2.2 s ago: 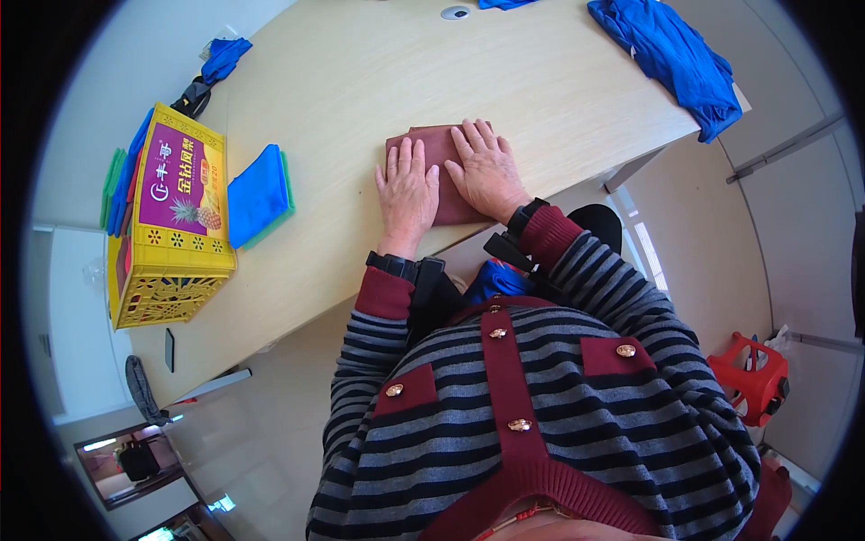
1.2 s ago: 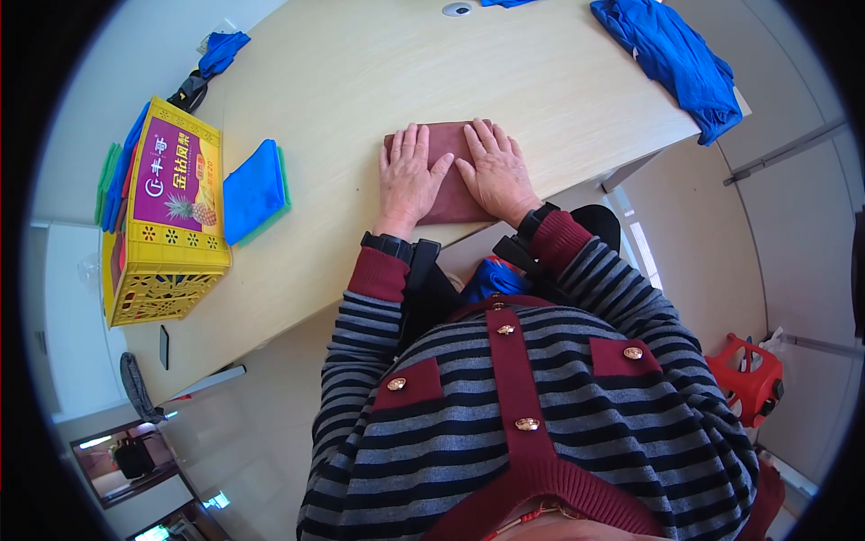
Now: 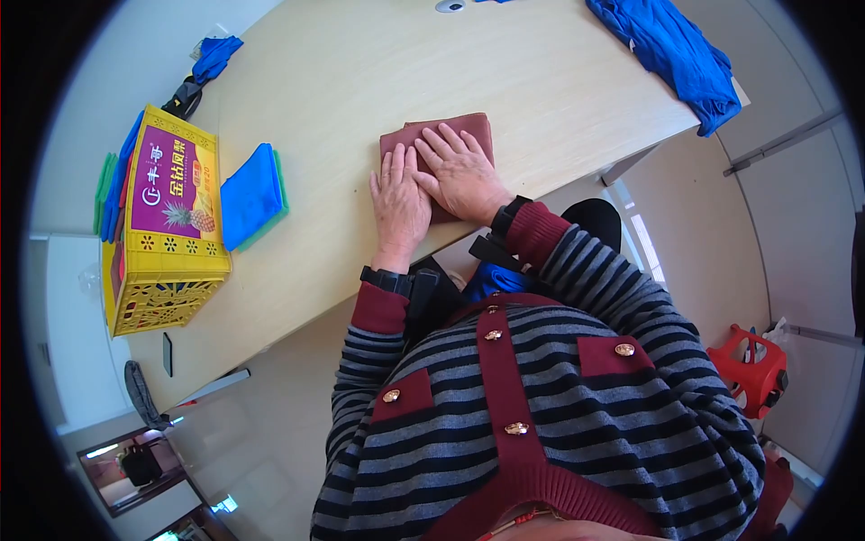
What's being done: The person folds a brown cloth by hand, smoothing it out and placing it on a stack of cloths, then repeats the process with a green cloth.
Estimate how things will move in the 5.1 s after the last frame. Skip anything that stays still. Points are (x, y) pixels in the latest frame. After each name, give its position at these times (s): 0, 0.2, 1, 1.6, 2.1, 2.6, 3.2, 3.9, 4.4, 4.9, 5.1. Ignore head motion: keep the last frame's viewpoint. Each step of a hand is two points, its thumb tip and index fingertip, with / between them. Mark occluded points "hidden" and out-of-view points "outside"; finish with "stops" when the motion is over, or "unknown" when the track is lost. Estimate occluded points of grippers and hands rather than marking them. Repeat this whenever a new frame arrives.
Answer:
folded brown cloth: (438, 169) (436, 169) (431, 180) (438, 177) (431, 180) (435, 179) (437, 173) (425, 208) (389, 276) (202, 187) (238, 191)
left hand: (424, 177)/(408, 149) (423, 178)/(408, 148) (382, 195)/(379, 164) (418, 194)/(398, 164) (422, 193)/(400, 163) (430, 200)/(406, 167) (447, 205)/(421, 170) (390, 285)/(383, 277) (366, 293)/(373, 274) (186, 201)/(194, 190) (224, 200)/(233, 194)
right hand: (416, 178)/(420, 141) (425, 160)/(428, 125) (472, 204)/(486, 161) (406, 193)/(405, 154) (431, 173)/(428, 139) (459, 167)/(459, 131) (421, 176)/(418, 141) (424, 188)/(419, 151) (396, 253)/(376, 222) (458, 192)/(449, 164) unknown

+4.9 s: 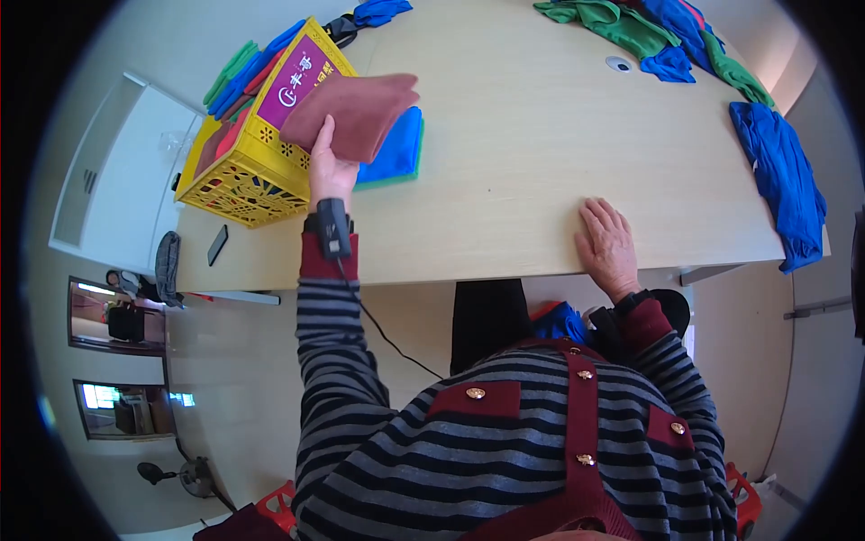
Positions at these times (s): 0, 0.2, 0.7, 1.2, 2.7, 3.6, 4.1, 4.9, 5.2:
folded brown cloth: (351, 114) (374, 137) (365, 140) stops
green cloth: (624, 26) (624, 26) (624, 26) (624, 26) (624, 26) (655, 65) (691, 140) (679, 135) (674, 130)
blue cloth: (668, 64) (668, 64) (668, 64) (668, 64) (668, 64) (713, 108) (753, 186) (698, 151) (698, 151)
left hand: (335, 117)/(343, 112) (361, 137)/(369, 137) (381, 170)/(395, 172) (505, 180)/(506, 185) (542, 144)/(531, 147) (541, 147)/(530, 145) (541, 150)/(529, 148) (530, 151)/(523, 149) (532, 151)/(523, 148)

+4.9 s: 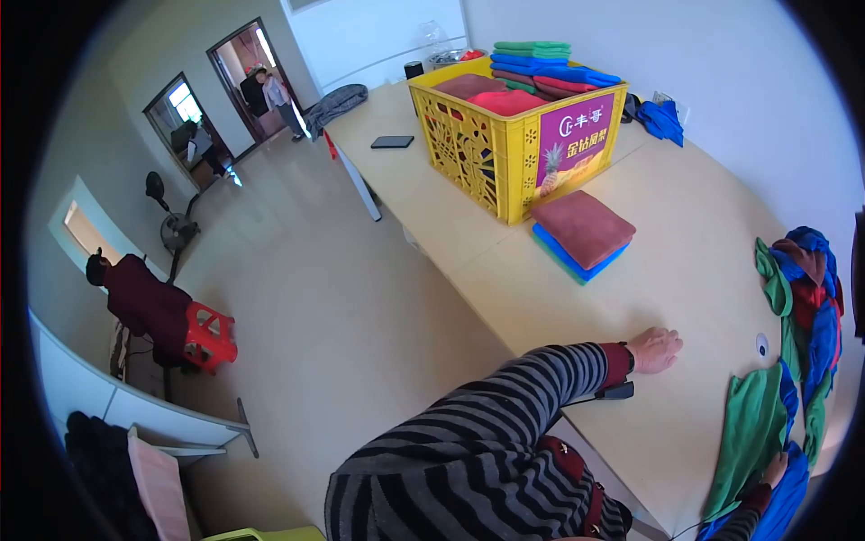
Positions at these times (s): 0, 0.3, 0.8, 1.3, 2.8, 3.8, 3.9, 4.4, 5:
green cloth: (750, 430) (752, 426) (706, 402) (687, 397) (664, 387) (648, 371) (652, 372) (739, 333) (643, 409)
left hand: (673, 357)/(670, 351) (673, 358)/(671, 350) (641, 373)/(649, 358) (626, 410)/(621, 404) (525, 270)/(525, 266) (593, 254)/(589, 252) (596, 242)/(591, 243) (631, 146)/(634, 145) (520, 303)/(529, 301)
right hand: (780, 449)/(779, 452) (787, 425)/(784, 428) (643, 408)/(643, 404) (634, 429)/(637, 429) (708, 500)/(711, 495) (721, 496)/(722, 490) (732, 493)/(732, 487) unknown

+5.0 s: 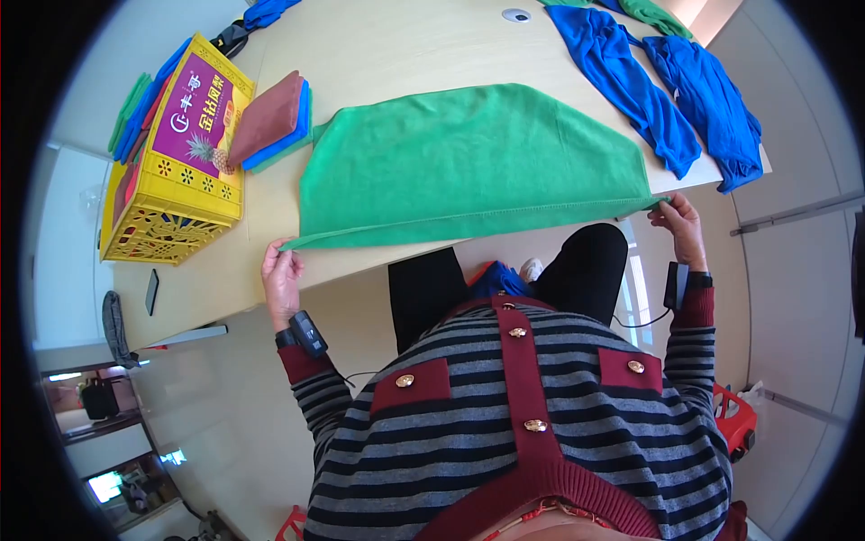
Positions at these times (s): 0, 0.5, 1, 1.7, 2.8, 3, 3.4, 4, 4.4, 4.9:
green cloth: (470, 165) (479, 174) (459, 177) (471, 193) (462, 165) (485, 141) (528, 141) (500, 124) (502, 128) (483, 109)
left hand: (288, 250)/(290, 241) (280, 261)/(279, 261) (314, 182)/(316, 182) (447, 160)/(452, 131) (454, 268)/(447, 257) (415, 270)/(407, 260) (274, 188)/(251, 190) (217, 164)/(204, 165) (318, 36)/(303, 38) (345, 89)/(344, 80)
right hand: (663, 203)/(658, 199) (661, 213)/(656, 208) (602, 150)/(593, 143) (468, 172)/(440, 141) (498, 65)/(486, 54) (564, 19)/(553, 9) (676, 8)/outside (730, 35)/(710, 9) (669, 26)/(657, 14) (508, 197)/(499, 184)

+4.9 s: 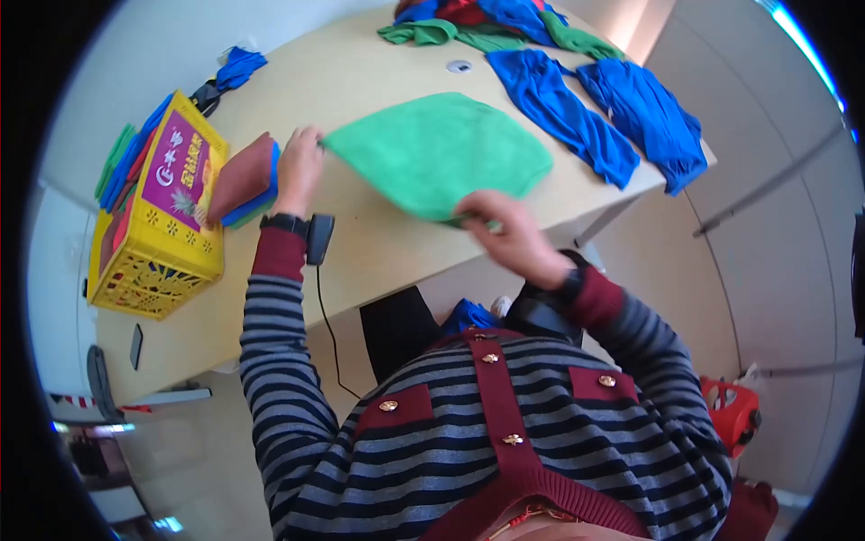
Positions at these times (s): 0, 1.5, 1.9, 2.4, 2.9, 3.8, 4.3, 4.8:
green cloth: (441, 153) (423, 196) (411, 186) (421, 150) (423, 179) (428, 200) stops
left hand: (321, 145)/(320, 136) (365, 290)/(368, 280) (293, 226)/(288, 215) (269, 121)/(268, 115) (332, 258)/(338, 248) (385, 210)/(381, 185) (384, 223)/(370, 197) (402, 175)/(392, 149)
right hand: (469, 223)/(460, 212) (528, 204)/(521, 198) (537, 140)/(535, 131) (527, 50)/(532, 42) (523, 209)/(521, 204) (426, 196)/(434, 171) (488, 192)/(504, 165) (442, 155)/(449, 131)

